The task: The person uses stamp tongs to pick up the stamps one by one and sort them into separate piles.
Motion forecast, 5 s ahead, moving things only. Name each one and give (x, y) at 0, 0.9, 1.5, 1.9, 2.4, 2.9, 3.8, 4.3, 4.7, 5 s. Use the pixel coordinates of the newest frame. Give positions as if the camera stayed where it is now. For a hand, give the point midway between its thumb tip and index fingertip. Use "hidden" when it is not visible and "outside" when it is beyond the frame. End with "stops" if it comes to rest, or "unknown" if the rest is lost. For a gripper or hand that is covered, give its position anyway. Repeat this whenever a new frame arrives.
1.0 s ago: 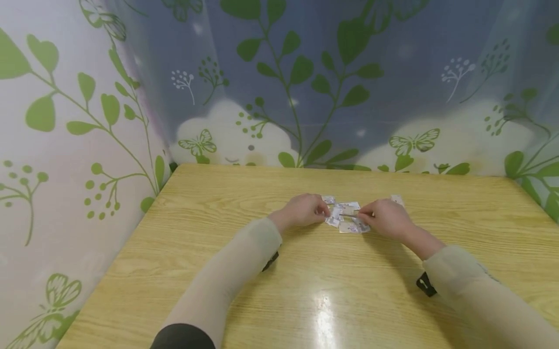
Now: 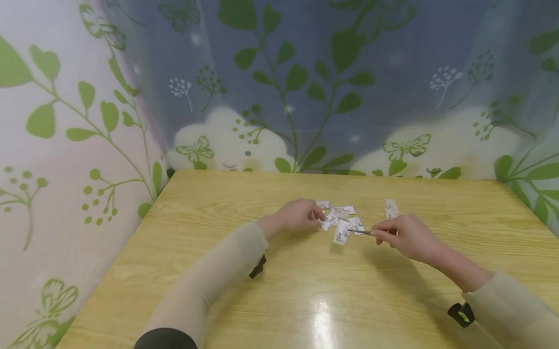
metal stamp tongs: (366, 233) (352, 255) (353, 262) (375, 254) (436, 252) (443, 269) (446, 259) (390, 227) (363, 217) (354, 217)
white postage stamp: (341, 233) (332, 260) (332, 260) (352, 251) (410, 248) (417, 265) stops
left hand: (320, 221) (325, 254) (324, 254) (320, 231) (323, 222) stops
right hand: (366, 230) (352, 252) (352, 257) (376, 252) (433, 250) (440, 266) (441, 257) (388, 226) (363, 218) (353, 216)

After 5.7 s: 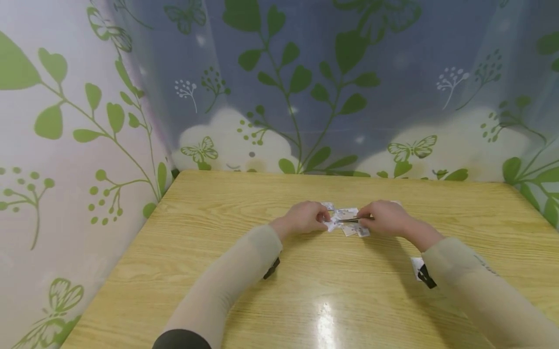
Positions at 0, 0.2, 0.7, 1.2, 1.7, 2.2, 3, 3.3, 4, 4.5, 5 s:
metal stamp tongs: (354, 220) (354, 219) (354, 218) (353, 221) (356, 226) (352, 220) (356, 224) (361, 243) (355, 255) (355, 263) (356, 255)
white postage stamp: (332, 225) (332, 225) (332, 225) (332, 225) (333, 224) (333, 223) (334, 227) (337, 244) (336, 257) (337, 260) (338, 261)
left hand: (326, 223) (326, 223) (325, 223) (325, 223) (325, 223) (325, 223) (321, 220) (324, 241) (327, 257) stops
right hand: (353, 218) (354, 218) (355, 218) (353, 218) (354, 224) (352, 219) (358, 224) (360, 241) (356, 253) (358, 260) (358, 254)

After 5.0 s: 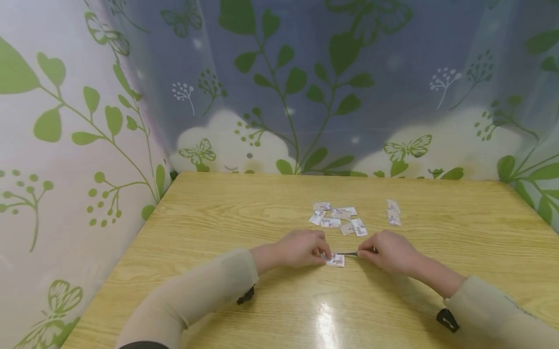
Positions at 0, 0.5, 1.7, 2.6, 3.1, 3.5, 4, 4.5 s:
metal stamp tongs: (353, 254) (353, 264) (349, 255) (381, 246) (427, 258) (442, 275) (439, 276) (447, 270)
white postage stamp: (335, 260) (331, 260) (329, 260) (358, 250) (403, 264) (418, 279) (416, 281) (415, 284)
left hand: (326, 257) (325, 256) (323, 258) (313, 215) stops
right hand: (355, 253) (355, 260) (351, 254) (380, 245) (425, 255) (442, 273) (438, 274) (441, 268)

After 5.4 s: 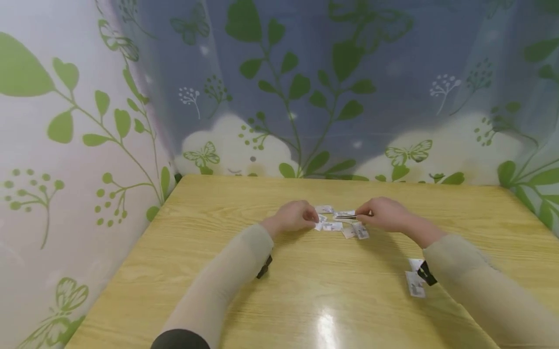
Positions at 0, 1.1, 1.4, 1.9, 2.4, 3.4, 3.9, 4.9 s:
metal stamp tongs: (353, 216) (333, 220) (334, 220) (336, 218) (340, 224) (346, 256) (348, 268) (344, 268)
white postage stamp: (320, 223) (320, 223) (320, 223) (319, 222) (321, 226) (327, 257) (330, 264) (325, 267)
left hand: (314, 222) (312, 220) (312, 220) (313, 219) (311, 222) (319, 259) stops
right hand: (353, 217) (336, 216) (337, 218) (338, 216) (343, 224) (348, 253) (349, 264) (346, 264)

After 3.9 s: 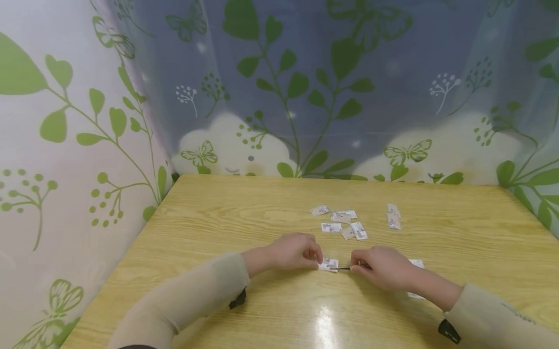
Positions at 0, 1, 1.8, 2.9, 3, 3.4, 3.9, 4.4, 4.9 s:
metal stamp tongs: (346, 269) (342, 269) (340, 262) (441, 272) (449, 276) (453, 287) (454, 287) (455, 261) (377, 225)
white postage stamp: (328, 265) (323, 268) (321, 268) (416, 272) (422, 277) (427, 288) stops
left hand: (318, 261) (318, 261) (318, 263) (324, 225) stops
right hand: (347, 264) (344, 265) (342, 259) (440, 272) (448, 276) (453, 284) (453, 285) (451, 261) (377, 226)

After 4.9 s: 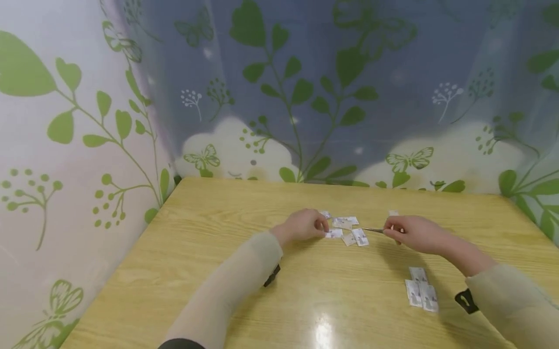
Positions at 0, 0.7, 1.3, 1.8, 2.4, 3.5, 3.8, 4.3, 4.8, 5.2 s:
metal stamp tongs: (379, 231) (367, 227) (362, 233) (355, 231) (356, 235) (351, 229) (352, 227) (360, 245) (352, 270) (350, 269)
white postage stamp: (334, 233) (334, 233) (334, 233) (334, 233) (334, 233) (334, 233) (335, 231) (339, 248) (332, 277) (332, 277)
left hand: (324, 231) (324, 231) (325, 231) (325, 231) (324, 232) (324, 231) (326, 229) (326, 238) (325, 264) (327, 269)
right hand: (379, 232) (367, 226) (361, 230) (355, 228) (357, 233) (352, 230) (353, 227) (362, 242) (356, 263) (353, 264)

